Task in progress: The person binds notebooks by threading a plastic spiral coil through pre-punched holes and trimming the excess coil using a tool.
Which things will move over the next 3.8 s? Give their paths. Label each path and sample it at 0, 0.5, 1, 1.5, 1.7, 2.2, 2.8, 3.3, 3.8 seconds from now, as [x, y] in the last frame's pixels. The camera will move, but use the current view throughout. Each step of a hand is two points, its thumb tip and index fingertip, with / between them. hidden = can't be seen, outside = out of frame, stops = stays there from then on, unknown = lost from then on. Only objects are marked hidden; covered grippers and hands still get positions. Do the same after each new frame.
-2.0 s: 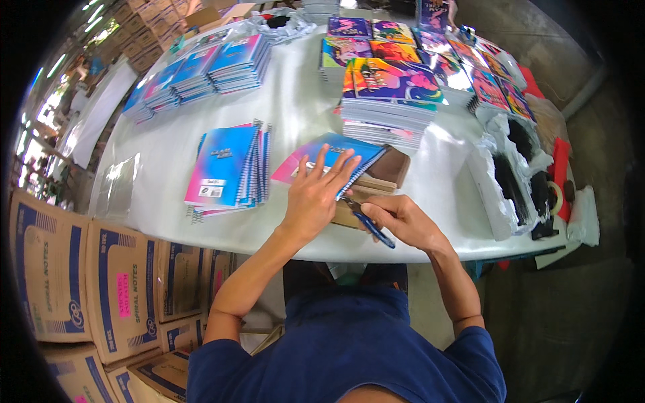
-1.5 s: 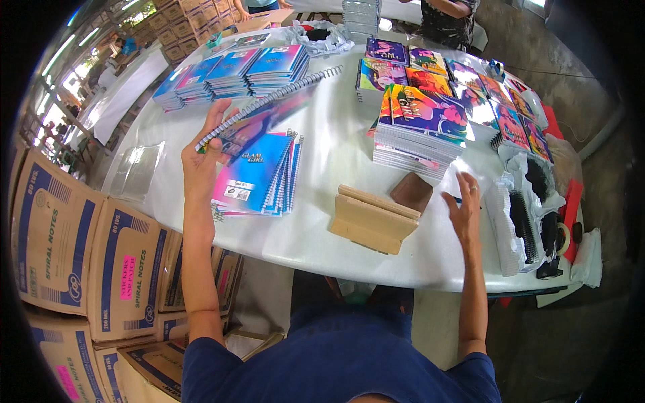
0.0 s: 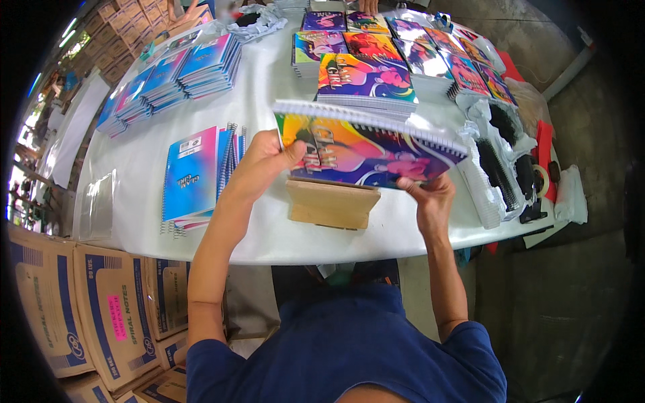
blue-pink Glam Girl notebook with illustrated cover: [365, 149] [348, 175] [338, 182] [342, 184] [343, 184] [331, 183] stops
black plastic spiral coil: hidden hidden hidden hidden [493, 166] [396, 187] [422, 178] stops
left hand: [304, 146]/[312, 139] [306, 169]/[305, 138] [282, 197]/[270, 148] [284, 194]/[266, 145] [293, 190]/[272, 145] [299, 190]/[267, 148] [387, 186]/[394, 152] [384, 189]/[394, 159] [380, 190]/[394, 161]
right hand: [396, 179]/[405, 164] [383, 203]/[382, 185] [479, 151]/[482, 149] [486, 138]/[488, 141] [492, 141]/[492, 139] [396, 157]/[394, 145] [406, 177]/[407, 167] [401, 188]/[402, 177] [404, 190]/[404, 177]

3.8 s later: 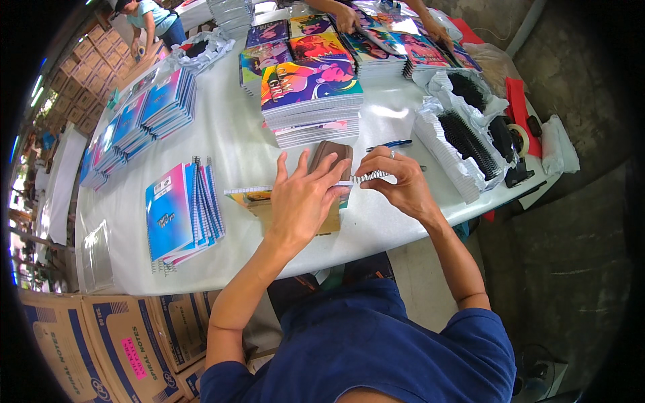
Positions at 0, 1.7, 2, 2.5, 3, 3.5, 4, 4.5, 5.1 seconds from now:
brown leather-like pad: [333, 158] [333, 158] [333, 158] [333, 158] [333, 158] [333, 158] [331, 159] [338, 172] [334, 170]
black plastic spiral coil: [381, 174] [384, 176] [383, 172] [384, 173] [386, 179] [381, 183] [373, 187] [374, 181] [356, 188]
left hand: [341, 191]/[347, 159] [338, 193]/[346, 163] [340, 188]/[342, 163] [336, 187]/[335, 163] [337, 189]/[340, 165] [339, 192]/[346, 165] [347, 206]/[352, 166] [333, 199]/[321, 134] [319, 198]/[303, 134]
right hand: [364, 186]/[359, 173] [366, 190]/[353, 179] [363, 184]/[352, 174] [359, 181]/[351, 172] [361, 189]/[352, 180] [357, 190]/[357, 178] [350, 171]/[347, 162] [362, 177]/[347, 171] [364, 162]/[340, 164]

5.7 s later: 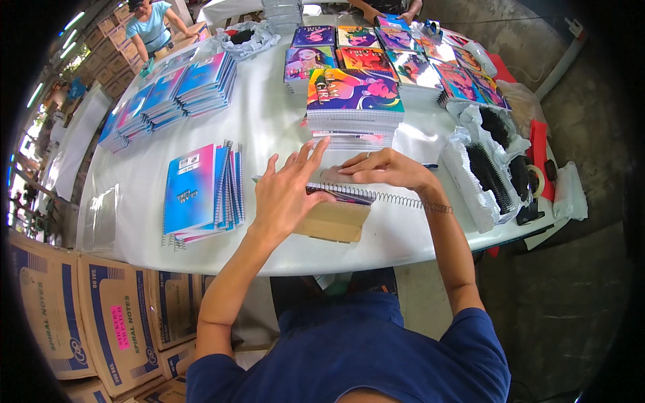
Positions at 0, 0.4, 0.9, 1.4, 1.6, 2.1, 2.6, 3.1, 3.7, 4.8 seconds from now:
blue-pink Glam Girl notebook with illustrated cover: [313, 193] [315, 193] [317, 192] [326, 192] [327, 192] [331, 193] [311, 177] [311, 177] [307, 177] [200, 185]
blue-handled cutting pliers: [429, 168] [429, 168] [429, 168] [429, 168] [429, 168] [429, 168] [429, 168] [406, 194] [357, 240] [404, 178]
brown leather-like pad: [341, 175] [324, 177] [313, 169] [321, 165] [315, 167] [311, 159] [361, 164] [357, 174] stops
black plastic spiral coil: [383, 197] [367, 194] [354, 189] [353, 187] [348, 187] [335, 187] [317, 165] [347, 190] [344, 187] [234, 184]
left hand: [328, 202]/[325, 139] [315, 199]/[306, 136] [298, 194]/[265, 126] [300, 187]/[257, 146] [293, 186]/[258, 148] [289, 184]/[254, 151] [250, 140]/[267, 123] [330, 215]/[331, 177] [321, 210]/[335, 177] [244, 181]/[237, 149]
right hand: [367, 178]/[354, 181] [350, 175]/[338, 175] [336, 169]/[330, 170] [340, 172]/[332, 171] [330, 176]/[326, 174] [321, 167]/[314, 166] [378, 189]/[372, 161] [400, 202]/[401, 183] [360, 239]/[353, 228] [391, 96]/[407, 100]

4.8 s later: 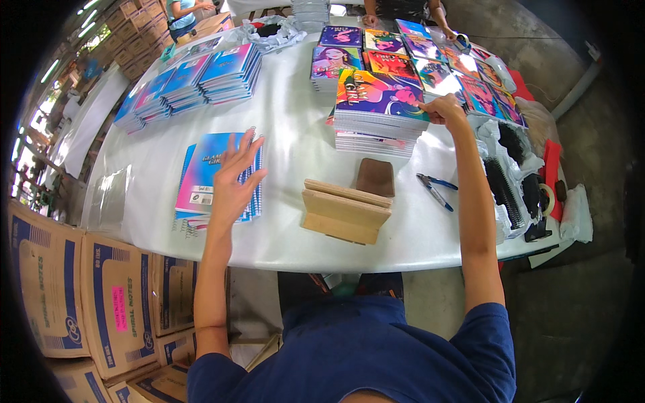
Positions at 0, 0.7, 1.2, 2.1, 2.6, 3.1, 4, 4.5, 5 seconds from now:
blue-pink Glam Girl notebook with illustrated cover: [381, 95] [381, 95] [378, 92] [367, 97] [385, 171] [371, 192] [344, 195] [341, 198] [338, 197]
black plastic spiral coil: [255, 175] [241, 172] stops
black plastic spiral coil: hidden hidden hidden hidden hidden hidden [493, 188] [439, 198] [433, 207]
left hand: [266, 174]/[261, 140] [292, 167]/[290, 136] [295, 168]/[298, 140] [324, 90]/[340, 98] [323, 166]/[336, 154] [324, 189]/[334, 160] [285, 185]/[257, 151] [394, 210]/[403, 169] [394, 210]/[404, 182]
right hand: [414, 102]/[429, 107] [352, 120]/[331, 106] [352, 117]/[332, 103] [349, 130]/[339, 106] [408, 202]/[412, 197] [389, 225]/[393, 212] [483, 163]/[484, 160] [429, 197]/[427, 185] [411, 210]/[412, 197]

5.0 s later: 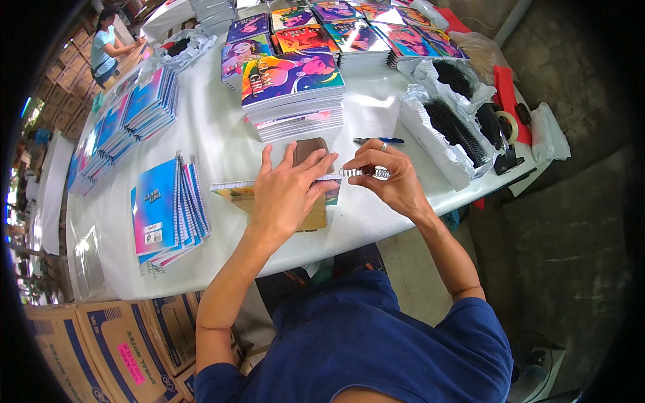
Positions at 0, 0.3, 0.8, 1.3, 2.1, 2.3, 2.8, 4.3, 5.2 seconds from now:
brown leather-like pad: [311, 155] [311, 155] [311, 155] [311, 155] [311, 155] [311, 155] [343, 145] [292, 170] [274, 164]
black plastic spiral coil: [372, 172] [372, 178] [372, 180] [373, 179] [376, 183] [364, 193] [364, 180] [339, 178] [304, 177]
left hand: [332, 188]/[333, 155] [331, 193]/[334, 159] [334, 195]/[333, 163] [332, 194]/[333, 164] [335, 198]/[345, 162] [336, 206]/[343, 168] [322, 192]/[305, 129] [286, 193]/[263, 130] [255, 191]/[215, 135]
right hand: [349, 183]/[345, 169] [355, 189]/[346, 176] [356, 186]/[346, 175] [358, 186]/[343, 175] [357, 194]/[348, 186] [359, 186]/[352, 179] [352, 154]/[335, 149] [308, 166]/[297, 163] [278, 158]/[274, 157]

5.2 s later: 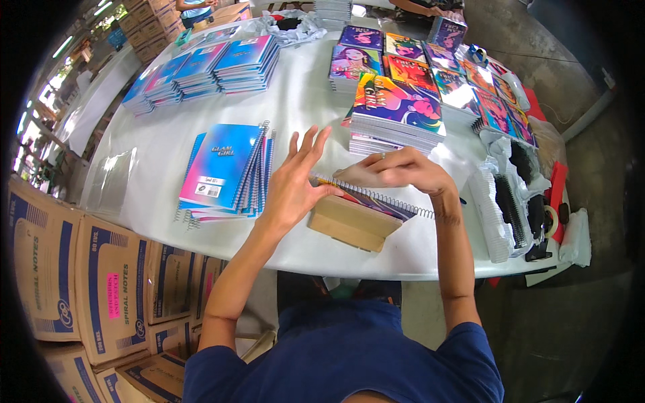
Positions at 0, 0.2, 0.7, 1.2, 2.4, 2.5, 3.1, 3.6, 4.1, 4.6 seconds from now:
blue-pink Glam Girl notebook with illustrated cover: [359, 199] [354, 197] [356, 194] [359, 194] [348, 179] [347, 178] [230, 114] [141, 123] [167, 134] [219, 168]
blue-handled cutting pliers: [462, 200] [462, 200] [462, 200] [462, 200] [394, 245] [392, 243] [438, 196] [442, 200] stops
brown leather-like pad: [359, 176] [360, 169] [340, 168] [370, 169] [381, 181] stops
black plastic spiral coil: [388, 200] [379, 195] [371, 190] [362, 186] [385, 189] [384, 188] [230, 126] [130, 111] [151, 119] [254, 163]
left hand: [337, 193]/[328, 127] [333, 191]/[304, 125] [326, 183]/[290, 126] [326, 169]/[333, 151] [366, 215]/[381, 185] [363, 214]/[381, 185] [223, 152]/[215, 118] [119, 139]/[118, 123] [119, 168]/[129, 134] [187, 152]/[187, 130]
right hand: [376, 175]/[366, 171] [381, 164]/[366, 166] [356, 165]/[347, 163] [369, 183]/[363, 170] [388, 251]/[389, 226] [382, 254]/[380, 232] [440, 196]/[442, 184] [237, 169]/[256, 142] [230, 153]/[239, 118] [265, 166]/[242, 155]

